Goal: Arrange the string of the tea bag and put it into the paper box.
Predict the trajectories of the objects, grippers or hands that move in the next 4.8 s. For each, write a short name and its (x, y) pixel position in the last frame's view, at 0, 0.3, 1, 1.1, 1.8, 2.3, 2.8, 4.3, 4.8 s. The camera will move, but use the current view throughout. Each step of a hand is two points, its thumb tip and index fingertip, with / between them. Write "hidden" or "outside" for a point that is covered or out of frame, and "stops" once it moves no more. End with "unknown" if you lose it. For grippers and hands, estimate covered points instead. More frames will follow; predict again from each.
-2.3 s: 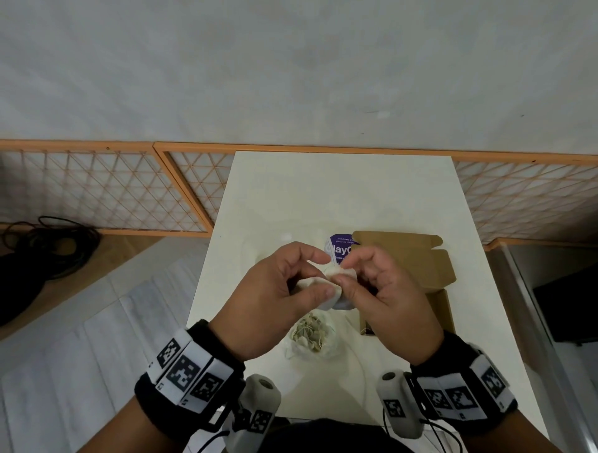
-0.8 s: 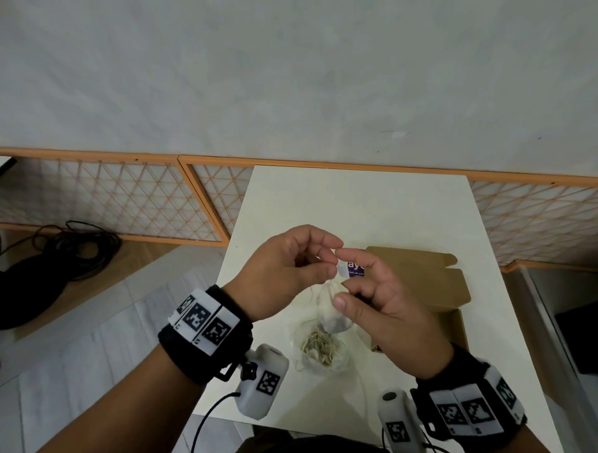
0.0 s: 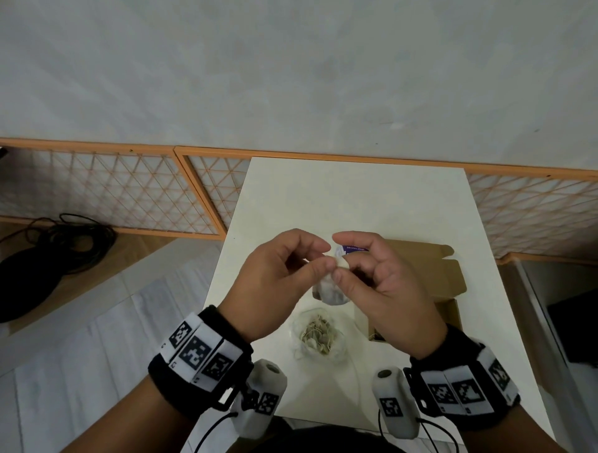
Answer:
white tea bag: (331, 285) (334, 281) (291, 299) (287, 302) (301, 346) (359, 299) (363, 298) (357, 291) (410, 315)
white tea bag: hidden hidden hidden hidden hidden hidden (352, 265) (361, 279) (405, 312)
left hand: (328, 260)/(325, 250) (328, 266)/(330, 253) (286, 290)/(288, 293) (283, 294)/(285, 298) (307, 340)/(305, 339) (352, 292)/(359, 289) (353, 279)/(361, 278) (350, 281)/(349, 264) (309, 311)/(306, 305)
right hand: (337, 270)/(337, 238) (337, 271)/(338, 238) (331, 341)/(318, 337) (327, 339)/(321, 337) (339, 286)/(333, 286) (371, 215)/(361, 214) (393, 207)/(401, 193) (359, 288)/(354, 290) (409, 316)/(418, 327)

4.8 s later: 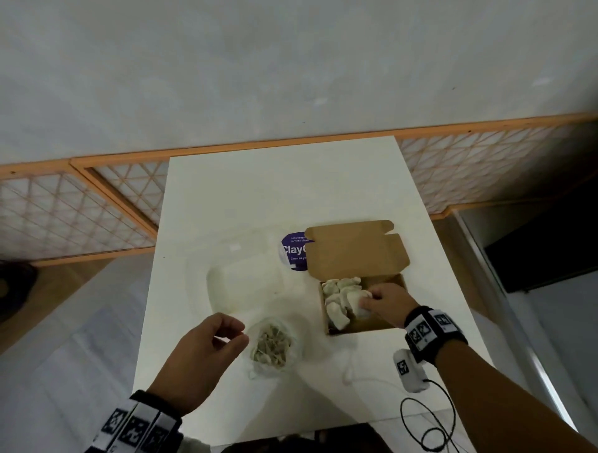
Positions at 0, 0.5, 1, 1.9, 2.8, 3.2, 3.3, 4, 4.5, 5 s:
white tea bag: hidden hidden hidden (273, 335) (288, 292) (282, 281) (290, 278) (268, 301) (276, 256) (296, 258)
white tea bag: hidden hidden hidden hidden hidden (269, 322) (265, 321) (235, 312) (273, 331) (242, 328)
clear plastic bag of tea bags: (273, 346) (273, 346) (276, 341) (264, 354) stops
left hand: (245, 336)/(242, 331) (249, 342)/(246, 339) (279, 350)/(279, 342) (263, 330)/(264, 336) (249, 296)/(251, 312) (276, 293)/(270, 305) (266, 293)/(266, 306) (244, 257)/(247, 274) (265, 270)/(263, 295) (226, 254)/(235, 278)
right hand: (359, 303)/(369, 312) (349, 302)/(363, 302) (299, 339)/(302, 339) (280, 338)/(277, 313) (291, 283)/(292, 295) (291, 277)/(288, 284) (298, 271)/(296, 279) (267, 300)/(265, 300) (278, 248)/(284, 238) (297, 248)/(289, 243)

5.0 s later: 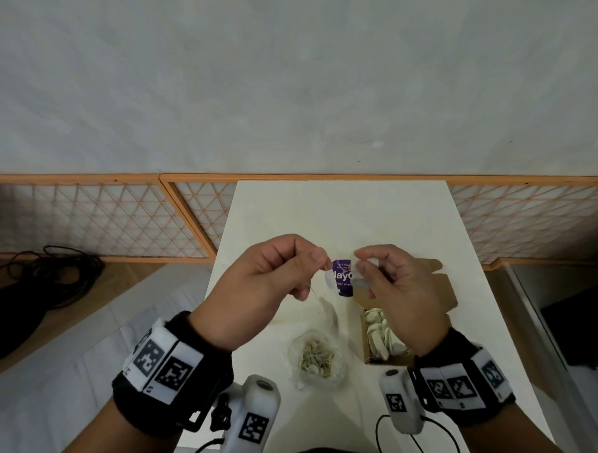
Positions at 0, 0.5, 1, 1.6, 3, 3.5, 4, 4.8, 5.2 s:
white tea bag: (361, 273) (320, 274) hidden hidden (320, 311) (324, 309) (399, 329) (394, 345) hidden
white tea bag: (327, 314) (305, 313) (281, 322) (296, 327) (320, 317) (322, 315) (400, 333) hidden hidden
left hand: (322, 253)/(323, 274) (299, 224)/(320, 251) (293, 218)/(314, 243) (282, 231)/(292, 241) (322, 295)/(324, 299) (330, 289)/(331, 283) (320, 341)/(321, 341) (324, 355)/(319, 355) (322, 356)/(320, 349)
right hand: (361, 264)/(357, 259) (337, 289)/(318, 257) (305, 317)/(294, 317) (315, 322)/(318, 332) (333, 295)/(346, 287) (332, 306)/(328, 294) (407, 325)/(404, 330) (397, 347)/(406, 344) (375, 340)/(374, 333)

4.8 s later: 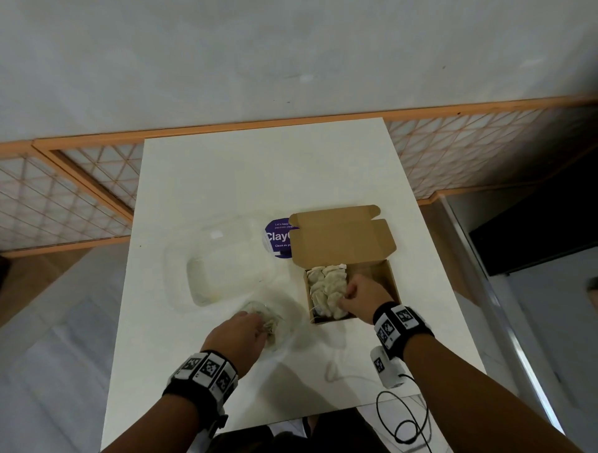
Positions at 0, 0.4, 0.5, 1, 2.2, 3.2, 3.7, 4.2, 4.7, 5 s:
white tea bag: hidden hidden hidden hidden (258, 308) (258, 290) (255, 288) (250, 280) (257, 289) (242, 279)
clear plastic bag of tea bags: (264, 324) (268, 325) (268, 324) (269, 324) (252, 336) stops
left hand: (264, 327)/(261, 327) (263, 328)/(262, 320) (263, 330)/(261, 324) (260, 330)/(259, 323) (246, 304)/(255, 316) (224, 298)/(223, 308) (252, 286)/(255, 286) (241, 271)/(248, 273) (251, 277)/(255, 285) (232, 266)/(238, 275)
right hand: (340, 302)/(349, 296) (317, 301)/(317, 293) (317, 300)/(319, 297) (328, 295)/(332, 299) (262, 306)/(261, 303) (278, 272)/(266, 269) (263, 273)/(251, 276) (262, 251)/(270, 256) (271, 218)/(277, 227) (278, 234)/(278, 220)

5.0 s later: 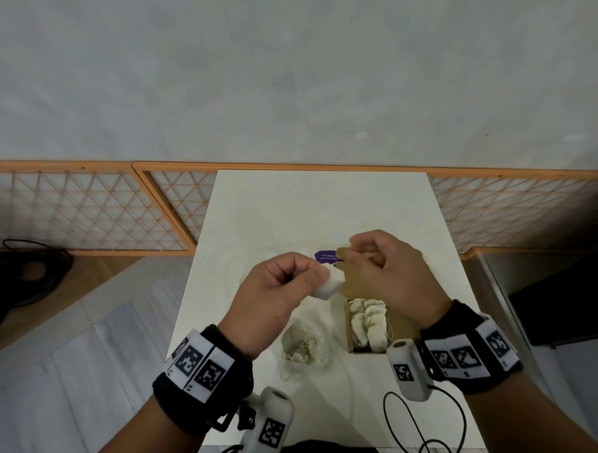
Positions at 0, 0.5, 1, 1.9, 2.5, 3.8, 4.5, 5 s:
white tea bag: (327, 282) (314, 271) hidden hidden hidden hidden hidden hidden
white tea bag: hidden (283, 321) (288, 303) (282, 319) (300, 318) (256, 324) (260, 340) (270, 341)
left hand: (322, 271)/(324, 280) (306, 254)/(310, 260) (294, 224)/(306, 233) (271, 207)/(284, 216) (266, 273)/(252, 259) (263, 318)/(253, 327) (267, 332)/(256, 342) (277, 341)/(265, 346)
right hand: (348, 255)/(348, 244) (328, 264)/(323, 268) (301, 291)/(288, 289) (288, 314)/(286, 322) (304, 310)/(296, 305) (304, 343)/(309, 340) (310, 325)/(312, 332) (321, 301)/(319, 301)

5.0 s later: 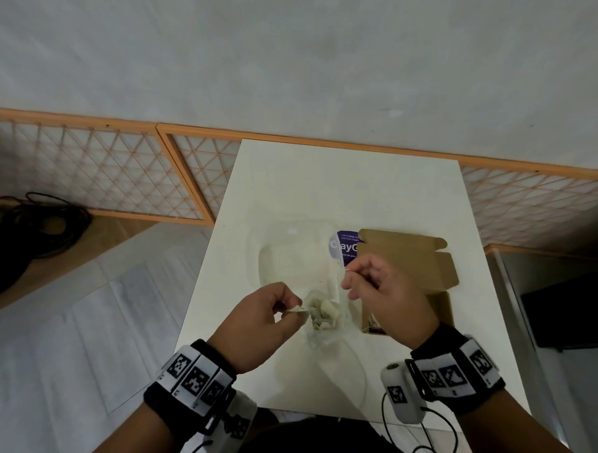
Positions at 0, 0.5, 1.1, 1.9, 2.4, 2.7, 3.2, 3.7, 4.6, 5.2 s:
white tea bag: (298, 311) (359, 320) (365, 321) (362, 293) (349, 286) (372, 270) (414, 304) (394, 319) hidden hidden
white tea bag: (329, 309) (351, 282) (368, 286) (359, 260) (350, 278) (373, 266) (412, 299) (394, 315) hidden hidden
left hand: (305, 312)/(293, 315) (358, 321)/(358, 310) (362, 313)/(363, 308) (354, 287)/(355, 284) (347, 272)/(347, 268) (351, 274)/(347, 256) (320, 323)/(318, 315) (327, 321)/(322, 319) (328, 325)/(324, 323) (326, 326)/(321, 319)
right hand: (351, 277)/(350, 277) (381, 241)/(378, 247) (409, 213)/(406, 215) (372, 259)/(372, 267) (360, 272)/(356, 275) (374, 276)/(370, 274) (413, 310)/(413, 308) (391, 326)/(397, 319) (354, 306)/(349, 309) (340, 298)/(341, 304)

